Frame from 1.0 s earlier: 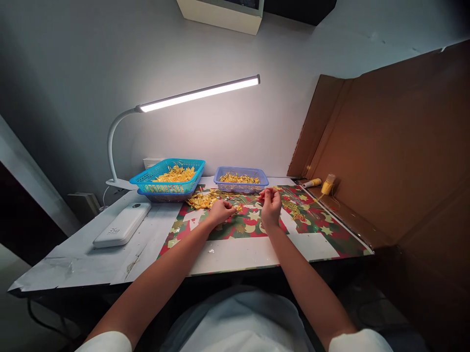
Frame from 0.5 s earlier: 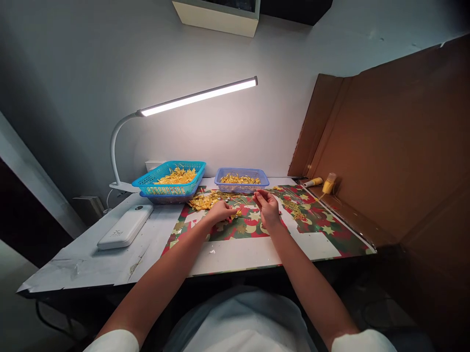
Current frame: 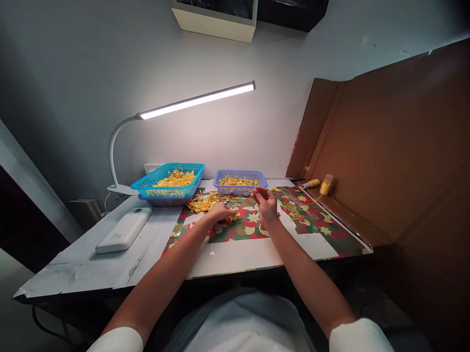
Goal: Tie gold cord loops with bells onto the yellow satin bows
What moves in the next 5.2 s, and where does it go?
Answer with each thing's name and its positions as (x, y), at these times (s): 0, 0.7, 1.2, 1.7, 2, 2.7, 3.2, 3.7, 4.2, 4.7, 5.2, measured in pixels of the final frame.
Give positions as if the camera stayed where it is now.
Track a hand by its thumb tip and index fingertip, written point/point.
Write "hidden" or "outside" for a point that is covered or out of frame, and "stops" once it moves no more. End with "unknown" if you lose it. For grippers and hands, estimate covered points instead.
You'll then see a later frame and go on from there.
gold cord loop with bell: (252, 196) (238, 193) (234, 199) (234, 199) (234, 201) stops
left hand: (236, 216)/(229, 216) (240, 196)/(236, 203) (238, 200)/(238, 201) (235, 200)/(236, 204) (233, 202)/(234, 206) (233, 201)/(234, 208) (236, 204)/(235, 205) (231, 206)/(232, 208) (234, 206)/(233, 208) (236, 204)/(235, 207) (236, 203)/(236, 205)
right hand: (255, 190)/(256, 189) (238, 188)/(240, 188) (235, 200)/(234, 199) (234, 200)/(235, 201) (233, 206)/(237, 207) (240, 201)/(241, 202) (238, 202)/(240, 204) (239, 202)/(241, 203) (238, 202)/(239, 205) (237, 202)/(236, 203) (240, 198)/(240, 201)

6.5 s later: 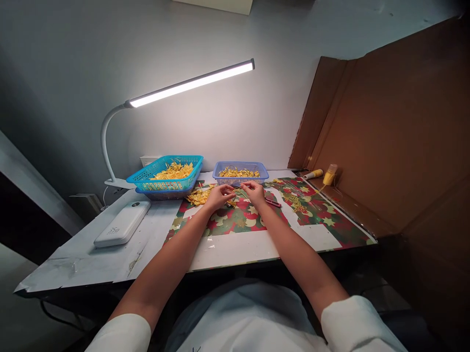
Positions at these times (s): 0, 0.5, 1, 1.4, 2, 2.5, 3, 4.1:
right hand: (241, 184)/(241, 186) (244, 183)/(244, 184) (243, 182)/(242, 184) (247, 180)/(247, 182) (253, 178)/(252, 179) (260, 177)/(259, 180) (249, 187)/(248, 182) (237, 198)/(235, 201)

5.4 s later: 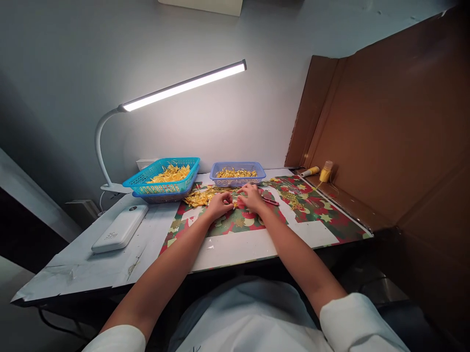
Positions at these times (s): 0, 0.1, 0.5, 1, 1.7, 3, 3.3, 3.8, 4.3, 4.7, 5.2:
yellow satin bow: (235, 204) (235, 206) (235, 204) (237, 204) (237, 204) (235, 204) (236, 205) (235, 202) (238, 193) stops
red thread snips: (270, 202) (269, 202) (267, 199) (250, 201) (245, 202) (263, 199) (266, 200) (271, 201) stops
left hand: (231, 205)/(232, 205) (232, 205)/(233, 206) (232, 205)/(234, 204) (235, 206)/(235, 204) (234, 206)/(236, 202) (234, 198)/(241, 195) (231, 194)/(228, 200) (233, 201)/(232, 206) (236, 197)/(231, 204) stops
right hand: (241, 196)/(240, 194) (251, 195)/(253, 192) (266, 199)/(270, 201) (247, 201)/(248, 202) (244, 203)/(245, 203) (244, 196)/(241, 192) (256, 196)/(254, 190) (241, 196)/(239, 198) (244, 192)/(243, 191) (244, 195)/(244, 200) (242, 199)/(243, 198)

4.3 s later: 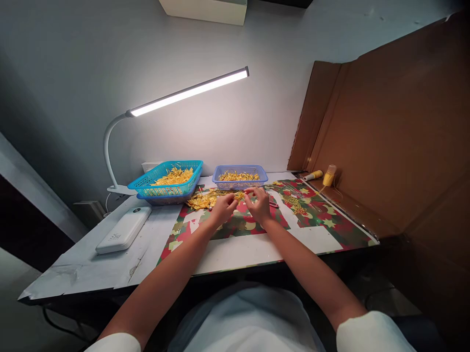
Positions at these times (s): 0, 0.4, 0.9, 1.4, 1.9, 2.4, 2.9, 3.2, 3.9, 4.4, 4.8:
right hand: (246, 196)/(244, 195) (246, 199)/(246, 204) (243, 203)/(244, 202) (245, 201)/(246, 207) (245, 203)/(248, 209) (244, 202)/(248, 209) (243, 201)/(248, 209) (244, 203)/(249, 209) (245, 200)/(244, 205) (245, 202)/(247, 210) (244, 206)/(246, 212)

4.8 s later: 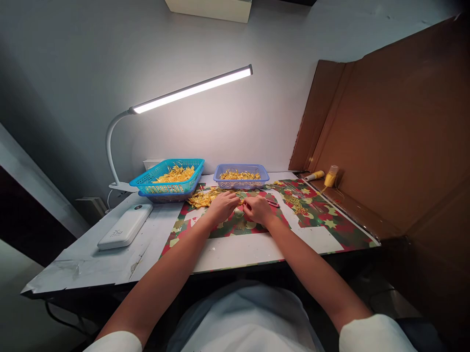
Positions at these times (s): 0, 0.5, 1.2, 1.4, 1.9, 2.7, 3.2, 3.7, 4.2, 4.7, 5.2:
left hand: (239, 203)/(237, 208) (241, 205)/(237, 210) (239, 203)/(236, 210) (239, 204)/(237, 210) (238, 203)/(233, 209) (235, 200)/(232, 206) (234, 200)/(233, 206) (237, 198)/(231, 206) (236, 197)/(231, 204) (217, 192)/(218, 195) (215, 211)/(213, 199)
right hand: (244, 205)/(247, 211) (245, 207)/(248, 211) (241, 209)/(243, 209) (244, 205)/(245, 210) (244, 204)/(249, 208) (244, 199)/(249, 204) (247, 194)/(248, 203) (243, 195)/(250, 204) (242, 198)/(248, 207) (244, 178)/(248, 186) (245, 200)/(242, 202)

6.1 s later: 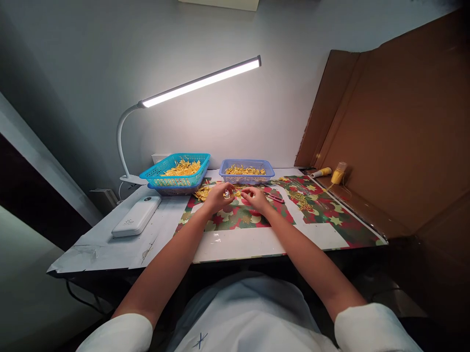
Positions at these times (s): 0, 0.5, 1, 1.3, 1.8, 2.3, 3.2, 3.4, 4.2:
yellow satin bow: (236, 194) (240, 195) (242, 204) (242, 207) (241, 206) (239, 207) hidden hidden (239, 207)
left hand: (233, 197)/(234, 192) (241, 198)/(238, 195) (243, 206)/(238, 205) (243, 210)/(238, 209) (240, 205)/(238, 206) (238, 199)/(237, 200) (251, 203)/(253, 198) (256, 203)/(256, 202) (241, 205)/(234, 210)
right hand: (242, 194)/(242, 194) (245, 190)/(245, 194) (254, 195)/(255, 197) (251, 197)/(251, 199) (253, 192)/(254, 193) (255, 185)/(256, 189) (253, 198)/(256, 201) (253, 195)/(255, 200) (258, 199)/(257, 194)

